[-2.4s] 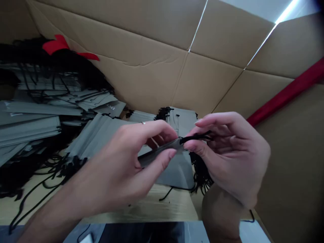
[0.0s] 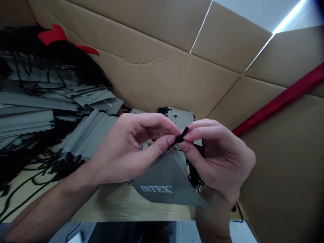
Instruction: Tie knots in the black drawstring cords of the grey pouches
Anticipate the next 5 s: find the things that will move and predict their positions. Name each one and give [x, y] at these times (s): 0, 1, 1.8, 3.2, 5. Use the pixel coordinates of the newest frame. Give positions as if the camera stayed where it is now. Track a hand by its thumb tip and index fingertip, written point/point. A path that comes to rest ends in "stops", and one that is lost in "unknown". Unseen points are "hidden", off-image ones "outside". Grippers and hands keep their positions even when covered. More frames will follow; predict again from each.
grey INTEX pouch with black drawstring: [163, 177] [165, 172] [167, 188] [172, 188] [174, 187]
left hand: [188, 145]/[185, 141] [171, 141]/[182, 147] [167, 150]/[167, 155] [164, 146]/[168, 153] unknown
right hand: [180, 140]/[185, 142] [181, 142]/[180, 144] [178, 148]/[178, 150] [179, 143]/[172, 152] [183, 142]/[179, 151]

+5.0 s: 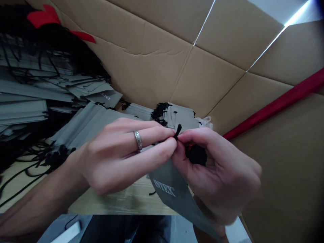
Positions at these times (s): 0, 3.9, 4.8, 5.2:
grey INTEX pouch with black drawstring: [171, 186] [148, 180] [178, 186] [173, 184]
right hand: [182, 138]/[178, 147] [191, 134]/[183, 145] [188, 137]/[188, 143] [188, 137]/[189, 137]

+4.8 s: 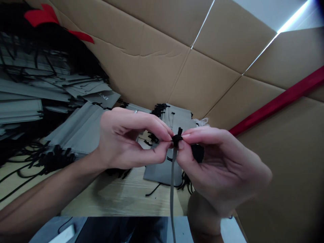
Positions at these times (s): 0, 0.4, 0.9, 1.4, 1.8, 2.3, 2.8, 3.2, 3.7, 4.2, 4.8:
grey INTEX pouch with black drawstring: [172, 186] [168, 184] [154, 197] [155, 172] [142, 149] [145, 163] [144, 163] [143, 162] [136, 165] stops
left hand: [167, 136]/[171, 143] [173, 140]/[172, 142] [180, 148]/[184, 130] [173, 146]/[172, 153] [166, 136]/[168, 137] [167, 143]/[157, 151] [164, 139]/[157, 146] [162, 141]/[160, 148] [162, 136]/[158, 146] [159, 139]/[158, 147] [155, 134]/[155, 145]
right hand: [184, 138]/[183, 143] [184, 138]/[183, 138] [185, 137]/[187, 138] [187, 144]/[190, 130] [177, 138]/[179, 137] [180, 138]/[183, 141] [178, 140]/[182, 142] [178, 141]/[184, 142] [174, 139]/[175, 143] [177, 138]/[177, 142] [178, 137]/[180, 132]

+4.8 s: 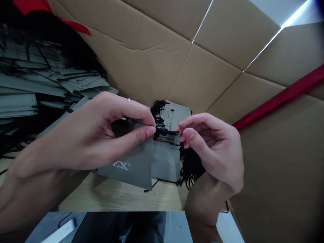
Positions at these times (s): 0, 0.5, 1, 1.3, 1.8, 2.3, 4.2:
grey INTEX pouch with black drawstring: [132, 161] [132, 158] [131, 157] [131, 159] [129, 162] [129, 161] [128, 170]
right hand: [176, 133]/[179, 128] [174, 134]/[179, 130] [171, 136]/[175, 135] [160, 142]/[164, 136] [166, 142]/[174, 132] [175, 133]/[171, 134] [159, 137]/[165, 126]

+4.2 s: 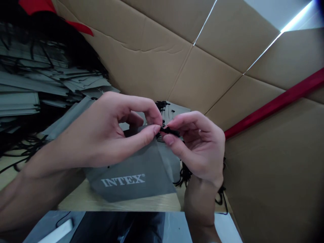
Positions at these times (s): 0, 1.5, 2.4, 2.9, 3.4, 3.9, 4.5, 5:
grey INTEX pouch with black drawstring: [131, 169] [141, 178] [134, 200] [142, 193] [129, 168] [163, 134] [160, 161] [156, 177]
left hand: [157, 129]/[160, 134] [167, 136]/[150, 151] [172, 152]/[153, 167] [166, 143]/[148, 157] [163, 127]/[150, 141] [144, 82]/[138, 101] [173, 133]/[168, 142] [168, 131]/[166, 145]
right hand: [161, 137]/[167, 127] [169, 157]/[174, 126] [167, 155]/[173, 149] [171, 147]/[177, 132] [178, 127]/[180, 117] [185, 145]/[173, 139] [168, 143]/[185, 160] [176, 135]/[174, 137]

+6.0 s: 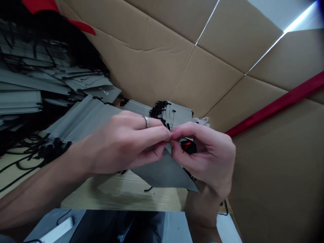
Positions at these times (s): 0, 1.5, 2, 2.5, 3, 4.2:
grey INTEX pouch with black drawstring: [163, 170] [171, 176] [171, 174] [166, 171] [123, 198] [114, 183]
left hand: [161, 140]/[161, 146] [174, 135]/[177, 131] [168, 136]/[178, 139] [182, 142]/[172, 150] [156, 142]/[156, 156] [152, 144]/[136, 156]
right hand: [175, 141]/[170, 143] [182, 131]/[180, 134] [182, 133]/[183, 135] [187, 131]/[188, 133] [166, 153]/[169, 140] [167, 145]/[170, 138]

